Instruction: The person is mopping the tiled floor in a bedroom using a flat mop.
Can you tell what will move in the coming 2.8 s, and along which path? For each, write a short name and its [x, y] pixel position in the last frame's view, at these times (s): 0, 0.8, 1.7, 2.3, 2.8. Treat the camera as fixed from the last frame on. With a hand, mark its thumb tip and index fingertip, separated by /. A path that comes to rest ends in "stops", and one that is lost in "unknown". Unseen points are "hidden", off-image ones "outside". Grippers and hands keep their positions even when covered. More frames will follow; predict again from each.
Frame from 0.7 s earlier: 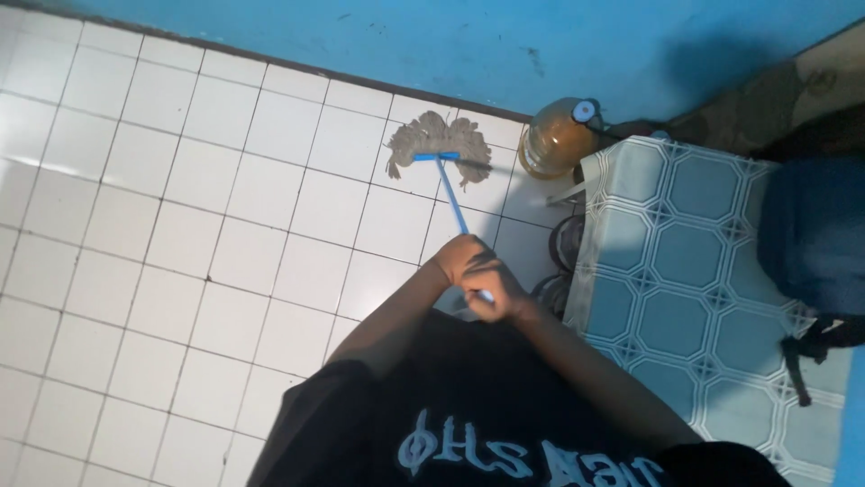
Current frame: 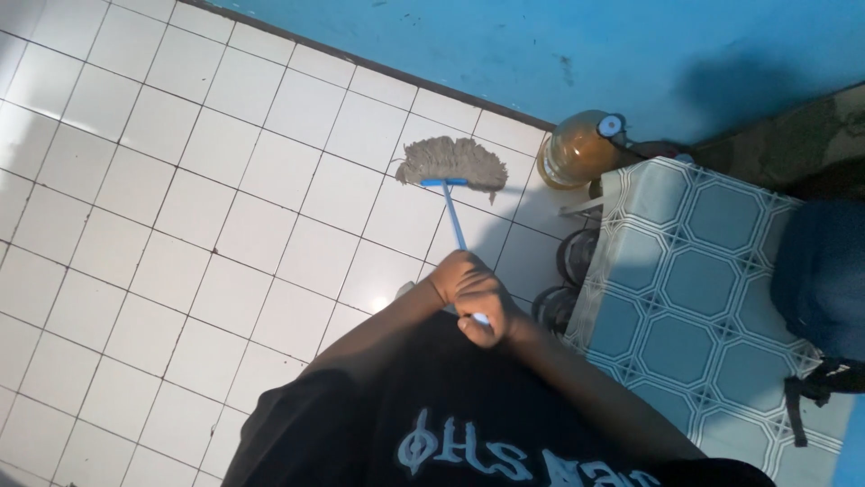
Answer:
string mop with blue handle: [446, 187] [415, 185] [374, 148] [373, 97] [350, 121]
left hand: [485, 293]/[478, 286] [461, 299]/[455, 294] [408, 268]/[401, 264] [395, 232]/[389, 225] [377, 255]/[373, 252]
right hand: [457, 322]/[475, 321] [426, 326]/[438, 323] [349, 267]/[363, 277] [332, 225]/[340, 237] [300, 249]/[315, 261]

